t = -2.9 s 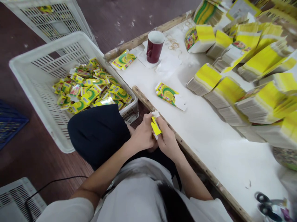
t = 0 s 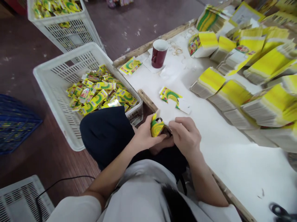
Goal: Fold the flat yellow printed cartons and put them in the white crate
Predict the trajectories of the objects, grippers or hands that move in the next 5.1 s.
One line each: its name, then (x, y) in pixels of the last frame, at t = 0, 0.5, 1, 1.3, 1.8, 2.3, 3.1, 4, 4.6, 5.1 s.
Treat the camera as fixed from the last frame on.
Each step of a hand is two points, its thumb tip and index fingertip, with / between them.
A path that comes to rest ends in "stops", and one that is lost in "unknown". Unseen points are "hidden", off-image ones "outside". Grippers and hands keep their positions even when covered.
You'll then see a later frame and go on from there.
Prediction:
yellow printed carton: (159, 125) (160, 131) (161, 128) (162, 133) (161, 130) (158, 125) hidden hidden hidden hidden
yellow printed carton: (171, 97) (171, 97) (171, 97) (171, 97) (171, 97) (171, 97) (170, 97) (141, 118) (143, 116) (149, 119)
left hand: (164, 137)/(157, 115) (164, 139)/(158, 117) (163, 136)/(159, 115) (161, 139)/(163, 122) (159, 136)/(157, 120) (158, 134)/(155, 120) (125, 101)/(121, 99) (135, 114)/(150, 109) (140, 116)/(153, 113) unknown
right hand: (170, 127)/(163, 127) (171, 121)/(169, 123) (180, 121)/(158, 116) (164, 126)/(154, 117) (167, 131)/(163, 116) (163, 133)/(158, 128) (174, 104)/(177, 101) (144, 138)/(154, 128) (153, 130)/(158, 123) (151, 131)/(156, 122)

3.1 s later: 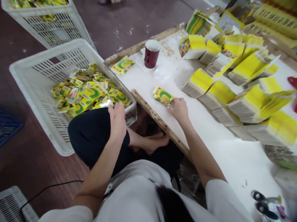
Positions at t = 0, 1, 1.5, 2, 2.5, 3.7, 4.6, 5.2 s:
yellow printed carton: (164, 97) (136, 118) (137, 116) (143, 118) (145, 126) (155, 130) (151, 126) (150, 121)
left hand: (118, 101)/(114, 99) (129, 114)/(145, 109) (135, 116)/(147, 112) unknown
right hand: (169, 104)/(171, 101) (139, 138)/(149, 128) (148, 130)/(153, 122) (146, 130)/(150, 122) (162, 127)/(156, 128) unknown

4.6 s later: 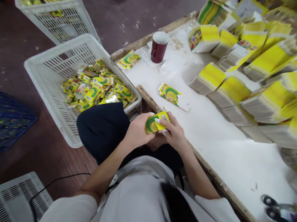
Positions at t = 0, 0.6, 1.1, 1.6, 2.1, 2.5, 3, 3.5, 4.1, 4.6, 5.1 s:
yellow printed carton: (156, 123) (155, 118) (110, 94) stops
yellow printed carton: (170, 94) (170, 94) (170, 93) (135, 118) (155, 115) (156, 125) (157, 128) (159, 127) (159, 123) stops
left hand: (153, 132)/(154, 117) (154, 125)/(149, 109) (142, 108)/(137, 105) (131, 112)/(145, 112) (146, 113)/(149, 111) (164, 133)/(156, 112) (163, 136)/(158, 116) (163, 135)/(159, 119) (156, 132)/(156, 116) stops
right hand: (163, 128)/(157, 121) (160, 120)/(165, 106) (174, 104)/(178, 99) (146, 134)/(152, 128) (168, 119)/(168, 118) (167, 126)/(160, 125) (170, 116)/(165, 121) (166, 119)/(153, 113) (165, 127)/(159, 116) (163, 130)/(157, 124) (160, 131)/(162, 114)

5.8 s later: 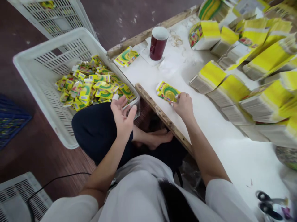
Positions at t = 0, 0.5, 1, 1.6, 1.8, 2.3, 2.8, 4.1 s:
yellow printed carton: (168, 93) (138, 119) (143, 118) (146, 113) (147, 116) (151, 117) (153, 116) (152, 118)
left hand: (137, 108)/(119, 96) (129, 115)/(144, 108) (139, 114)/(150, 111) unknown
right hand: (170, 103)/(174, 98) (147, 131)/(153, 129) (153, 129)/(156, 129) (148, 127)/(154, 115) (153, 124)/(156, 117) (157, 124)/(159, 123) (157, 122)/(160, 121) (168, 118)/(173, 108)

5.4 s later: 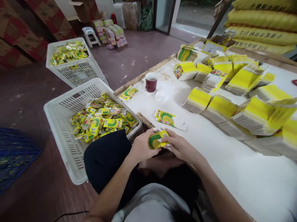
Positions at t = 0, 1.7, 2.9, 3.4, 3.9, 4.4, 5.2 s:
yellow printed carton: (158, 139) (156, 136) (130, 104) stops
yellow printed carton: (166, 118) (166, 118) (146, 134) (150, 135) (155, 140) (158, 147) (156, 145)
left hand: (160, 149)/(157, 131) (154, 136)/(150, 130) (144, 140)/(150, 128) (144, 134)/(146, 131) (164, 151)/(156, 130) (163, 154)/(156, 139) (161, 154)/(157, 134)
right hand: (166, 144)/(159, 142) (161, 142)/(165, 126) (157, 144)/(160, 140) (159, 141)/(163, 139) (164, 144)/(157, 146) unknown

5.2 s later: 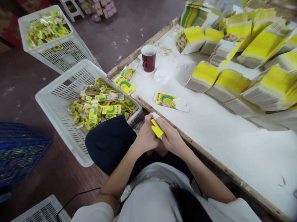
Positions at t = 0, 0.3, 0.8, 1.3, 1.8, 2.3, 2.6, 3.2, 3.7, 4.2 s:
yellow printed carton: (157, 128) (156, 125) (156, 122) (105, 98) stops
yellow printed carton: (167, 101) (167, 101) (167, 101) (165, 100) (165, 101) (137, 123) (153, 121) (155, 127) (158, 128) (157, 127)
left hand: (162, 137)/(157, 117) (155, 133)/(153, 119) (158, 132)/(153, 116) (138, 113)/(130, 108) (149, 120)/(145, 114) (128, 117)/(141, 115) (145, 119)/(148, 114) (164, 134)/(154, 115) (162, 134)/(154, 116) (159, 134)/(154, 116)
right hand: (158, 130)/(151, 117) (163, 127)/(157, 115) (159, 130)/(160, 115) (172, 108)/(173, 105) (172, 108)/(174, 103) (147, 138)/(151, 134) (156, 128)/(161, 122) (166, 130)/(163, 127) (163, 122)/(157, 120) (165, 128)/(155, 118)

